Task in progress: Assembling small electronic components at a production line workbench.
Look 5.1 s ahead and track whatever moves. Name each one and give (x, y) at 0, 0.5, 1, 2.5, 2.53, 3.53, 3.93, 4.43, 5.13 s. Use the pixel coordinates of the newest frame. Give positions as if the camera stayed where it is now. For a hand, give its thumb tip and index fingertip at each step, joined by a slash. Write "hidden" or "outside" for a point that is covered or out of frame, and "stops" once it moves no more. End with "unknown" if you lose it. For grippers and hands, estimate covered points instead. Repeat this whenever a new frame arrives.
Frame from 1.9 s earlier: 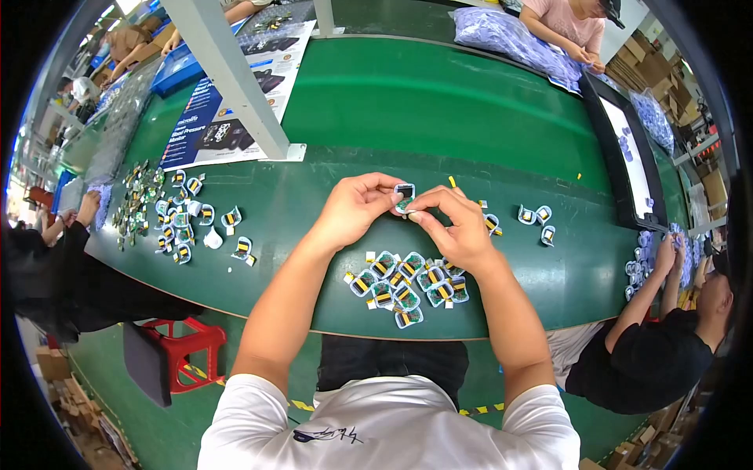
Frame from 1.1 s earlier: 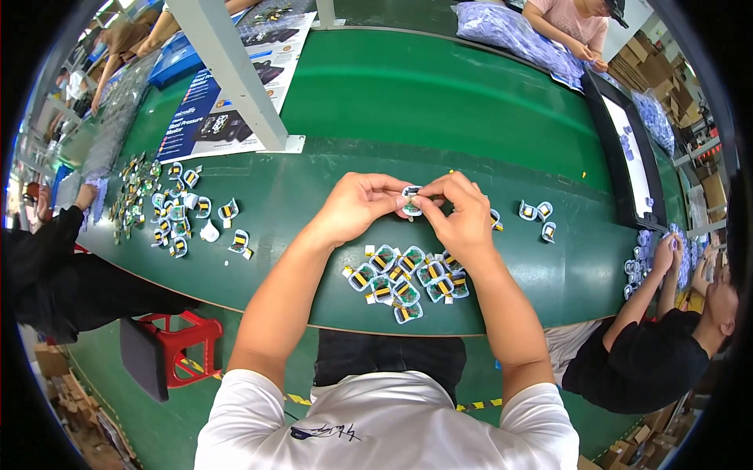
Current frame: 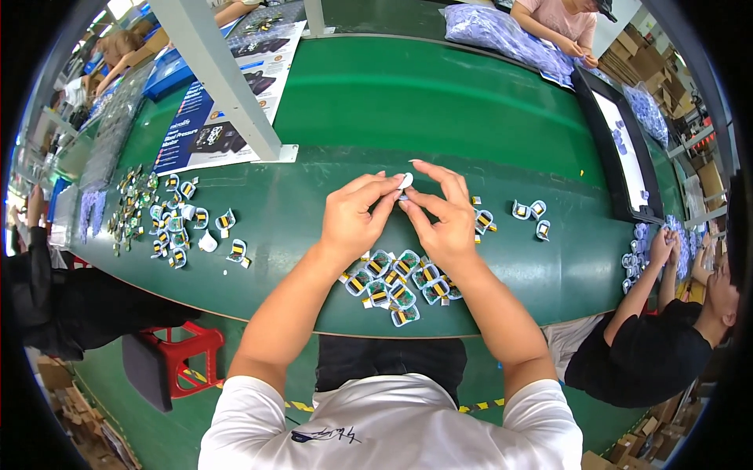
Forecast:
small white display housing with circuit board: (404, 183) (407, 185) (500, 186) (562, 218) stops
left hand: (395, 193)/(402, 178) (392, 188)/(394, 171) (383, 180)/(383, 161) (327, 320)/(341, 285) (327, 319)/(341, 285) (288, 289)/(280, 317) (297, 290)/(296, 303) (325, 280)/(314, 282) (364, 270)/(357, 249)
right hand: (407, 206)/(406, 192) (431, 184)/(434, 152) (490, 186)/(498, 183) (508, 261)/(529, 230) (508, 261)/(530, 231) (520, 266)/(528, 257) (518, 268)/(526, 273) (521, 264)/(526, 268) (541, 260)/(543, 261)

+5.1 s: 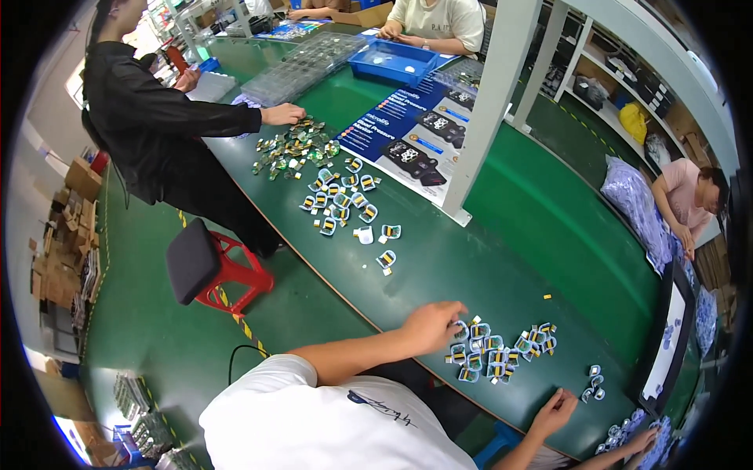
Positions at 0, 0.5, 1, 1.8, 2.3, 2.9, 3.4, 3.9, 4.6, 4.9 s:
small white display housing with circuit board: (459, 329) (479, 341) (505, 354) (513, 351) (510, 352) (512, 350) (512, 354) (512, 353) (500, 350) (498, 349)
left hand: (456, 327)/(462, 310) (476, 333)/(486, 309) (494, 351)/(507, 330) (488, 337)/(497, 334) (487, 335)/(500, 334) (490, 334)/(502, 333) (487, 338)/(498, 336) (491, 346)/(500, 341) (479, 342)/(484, 341) (480, 339)/(481, 338)
right hand: (561, 392)/(561, 394) (502, 345)/(510, 331) (499, 359)/(505, 352) (486, 367)/(501, 351) (493, 360)/(511, 344) (495, 358)/(511, 343) (483, 369)/(499, 354) (498, 359)/(513, 345) (485, 360)/(497, 342) (477, 358)/(493, 344)

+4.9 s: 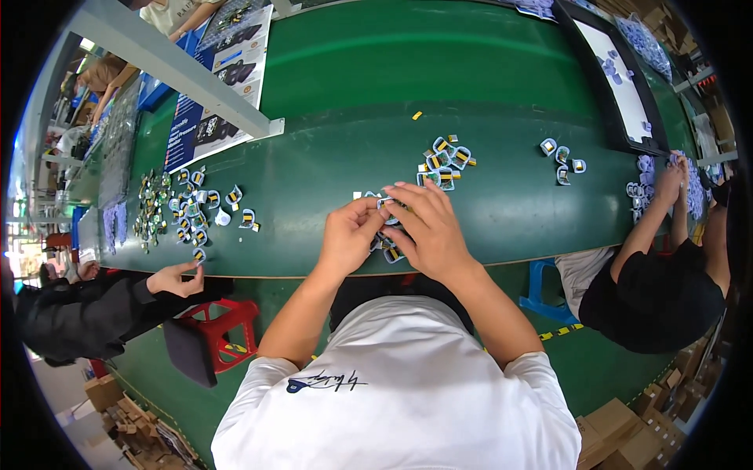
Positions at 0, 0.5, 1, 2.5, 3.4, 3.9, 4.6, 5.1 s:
small white display housing with circuit board: (387, 210) (387, 211) (382, 210) (403, 222) (401, 225) (400, 228) (401, 228) (393, 208)
left hand: (384, 210)/(387, 208) (385, 214)/(391, 211) (380, 210)/(384, 205) (387, 219)/(393, 220) (384, 224)/(390, 222) (385, 227)/(390, 224) (384, 228)/(390, 225) (385, 213)/(387, 204)
right hand: (390, 232)/(388, 208) (391, 231)/(391, 208) (390, 233)/(383, 208) (411, 212)/(410, 209) (407, 218)/(408, 217) (406, 221)/(407, 220) (407, 220)/(408, 220) (403, 215)/(404, 210)

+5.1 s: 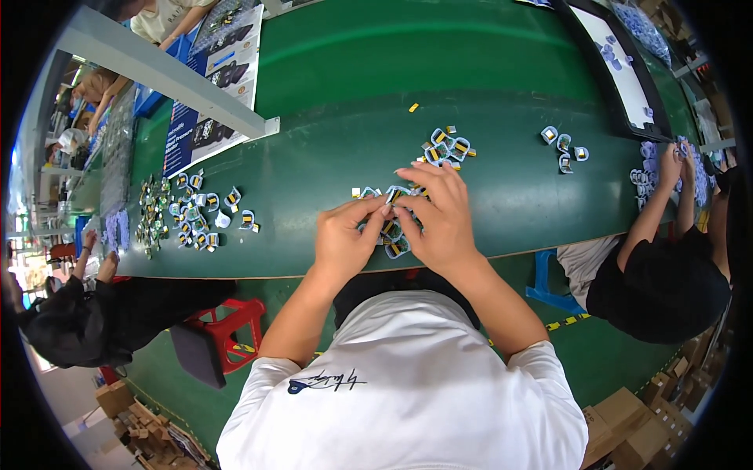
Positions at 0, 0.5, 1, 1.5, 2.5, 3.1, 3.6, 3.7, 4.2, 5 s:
small white display housing with circuit board: (392, 202) (393, 199) (397, 200) (376, 197) (380, 186) (385, 202) (387, 206) (388, 207) (387, 208) (386, 193)
small yellow backing strip: hidden hidden hidden (432, 71) (422, 89) stops
left hand: (384, 208)/(386, 199) (385, 208)/(387, 196) (385, 210)/(387, 197) (365, 203)/(368, 191) (373, 188)/(382, 183) (386, 198)/(390, 186) (390, 200)/(395, 193) (391, 202)/(395, 194) (389, 210)/(393, 197) (389, 200)/(387, 192)
right hand: (403, 209)/(403, 204) (403, 204)/(404, 202) (415, 201)/(419, 202) (446, 78)/(445, 76) (418, 200)/(412, 191) (412, 211)/(402, 199) (414, 202)/(416, 196) (412, 203)/(413, 199) (405, 202)/(409, 196) (404, 206)/(404, 192)

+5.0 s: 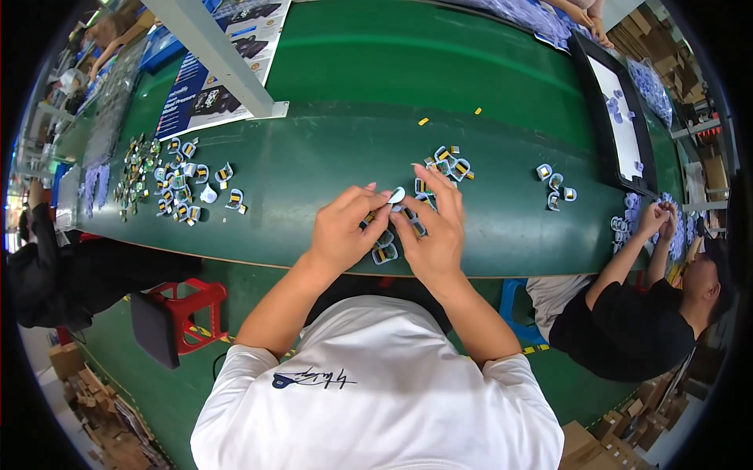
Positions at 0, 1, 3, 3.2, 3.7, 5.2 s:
small white display housing with circuit board: (397, 197) (523, 192) (539, 201) stops
small white display housing with circuit board: (364, 198) (364, 198) (398, 210) (398, 209) (396, 206) (387, 210)
left hand: (386, 206)/(386, 198) (350, 187)/(350, 179) (386, 204)/(399, 193) (387, 205)/(397, 196) (393, 210)/(399, 197) (388, 210)/(390, 217)
right hand: (399, 214)/(402, 201) (525, 191)/(532, 181) (405, 227)/(415, 206) (405, 227)/(415, 207) (421, 219)/(421, 207) (390, 229)/(391, 209)

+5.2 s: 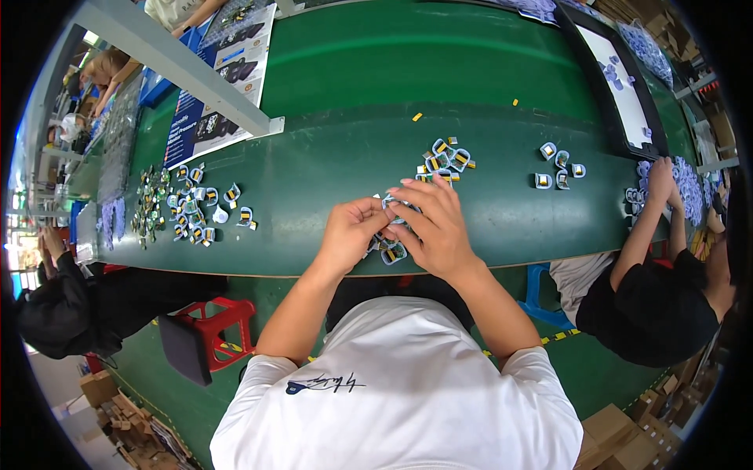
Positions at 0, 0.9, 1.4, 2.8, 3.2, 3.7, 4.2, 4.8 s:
small white display housing with circuit board: (392, 210) (408, 215) (414, 220) (370, 201) (386, 193) (395, 211) (403, 213) (404, 201)
small yellow backing strip: hidden (409, 214) (416, 218) (459, 79) stops
left hand: (392, 211)/(396, 216) (400, 215)/(404, 217) (396, 219)/(404, 216) (362, 204)/(366, 195) (373, 193)/(383, 188) (386, 207)/(393, 197) (392, 215)/(400, 202) (391, 214)/(398, 195)
right hand: (395, 229)/(393, 209) (416, 211)/(415, 207) (419, 216)/(418, 212) (476, 88)/(468, 71) (413, 211)/(405, 196) (403, 217)/(403, 208) (406, 212)/(409, 207) (409, 218)/(415, 206)

